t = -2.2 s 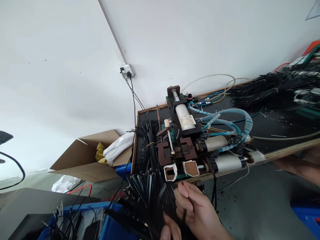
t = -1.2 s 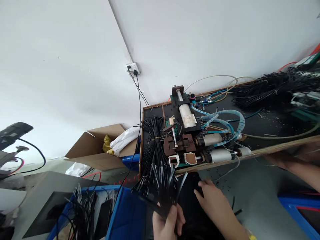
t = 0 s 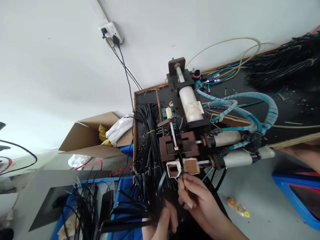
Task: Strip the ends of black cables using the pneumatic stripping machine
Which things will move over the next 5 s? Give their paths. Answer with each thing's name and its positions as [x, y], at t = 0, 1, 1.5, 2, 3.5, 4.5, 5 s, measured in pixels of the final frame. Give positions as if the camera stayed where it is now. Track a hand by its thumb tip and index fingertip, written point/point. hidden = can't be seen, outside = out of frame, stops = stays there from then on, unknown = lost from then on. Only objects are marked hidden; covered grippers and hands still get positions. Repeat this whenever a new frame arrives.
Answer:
bundle of black cables: [150, 198] [159, 196] [147, 200] [146, 198] [163, 201] [156, 199] [156, 197]
black cable: hidden [177, 188] [185, 193] [185, 192] hidden hidden hidden
black cable: hidden hidden hidden hidden [184, 192] [190, 187] [189, 188]
right hand: [182, 179]/[180, 188] [176, 204]/[176, 212] [184, 177]/[183, 186] [183, 177]/[184, 186] [219, 175]/[224, 175] [186, 174]/[185, 182] [186, 174]/[185, 182]

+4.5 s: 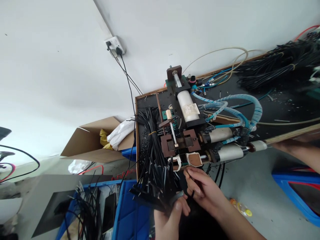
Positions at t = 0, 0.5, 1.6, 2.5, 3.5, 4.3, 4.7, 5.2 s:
bundle of black cables: [160, 192] [160, 190] [170, 199] [150, 197] [165, 199] [148, 195] [150, 191] [165, 197]
black cable: hidden hidden [188, 196] [185, 187] hidden hidden hidden hidden
left hand: [176, 199]/[184, 208] [176, 199]/[184, 207] [184, 203]/[181, 204] [166, 198]/[176, 213] [178, 205]/[180, 213] [165, 196]/[172, 200] [167, 194]/[174, 199] [179, 200]/[178, 205]
right hand: [186, 168]/[186, 176] [186, 168]/[185, 177] [204, 177]/[198, 175] [182, 172]/[185, 180] [195, 183]/[191, 181] [182, 168]/[181, 177] [183, 167]/[181, 177] [202, 182]/[199, 179]

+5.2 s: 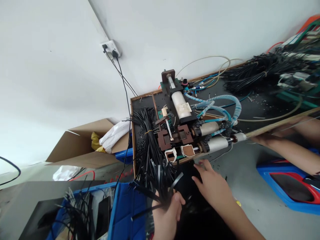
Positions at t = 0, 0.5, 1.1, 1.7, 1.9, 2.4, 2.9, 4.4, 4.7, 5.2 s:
bundle of black cables: [162, 189] [150, 182] [150, 182] [159, 182] [161, 188] [157, 183] [149, 184] [145, 188] [144, 188] [141, 190]
black cable: [176, 181] [180, 169] [183, 173] [182, 174] hidden hidden hidden hidden hidden hidden
left hand: [175, 190]/[175, 196] [169, 188]/[170, 188] [166, 183]/[173, 193] [170, 188]/[167, 192] [175, 191]/[169, 194] [173, 189]/[170, 186] [166, 186]/[168, 188] [166, 188]/[170, 196] [165, 184]/[168, 193] [160, 186]/[162, 187]
right hand: [196, 175]/[193, 172] [178, 166]/[177, 179] [180, 161]/[181, 171] [177, 166]/[178, 178] [195, 179]/[196, 186] [178, 170]/[175, 182] [178, 162]/[179, 171] [181, 165]/[181, 183] [182, 163]/[186, 178] [179, 160]/[184, 176]

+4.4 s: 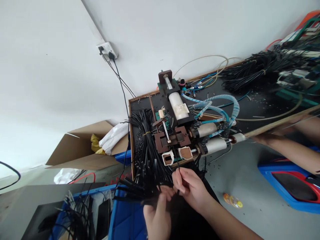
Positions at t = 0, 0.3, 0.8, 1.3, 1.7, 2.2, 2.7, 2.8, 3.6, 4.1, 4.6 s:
bundle of black cables: [143, 192] [141, 192] [138, 194] [141, 195] [152, 198] [146, 194] [139, 192] [139, 193] [156, 197] [143, 197] [147, 197]
black cable: hidden hidden hidden [164, 174] [176, 182] [177, 173] [176, 175] [176, 175] hidden hidden hidden
left hand: [164, 192]/[168, 200] [163, 188]/[167, 196] [158, 190]/[161, 190] [161, 191]/[160, 193] [168, 199]/[170, 204] [164, 191]/[168, 188] [160, 188]/[163, 199] [158, 187]/[164, 200] [171, 194]/[168, 195] [162, 193]/[167, 193] [165, 192]/[173, 200]
right hand: [179, 168]/[179, 186] [180, 166]/[184, 181] [177, 163]/[183, 179] [175, 164]/[179, 179] [197, 184]/[200, 191] [176, 170]/[174, 182] [175, 165]/[176, 175] [175, 165]/[177, 176] [195, 171]/[193, 169] [175, 168]/[175, 181] [179, 164]/[185, 177]

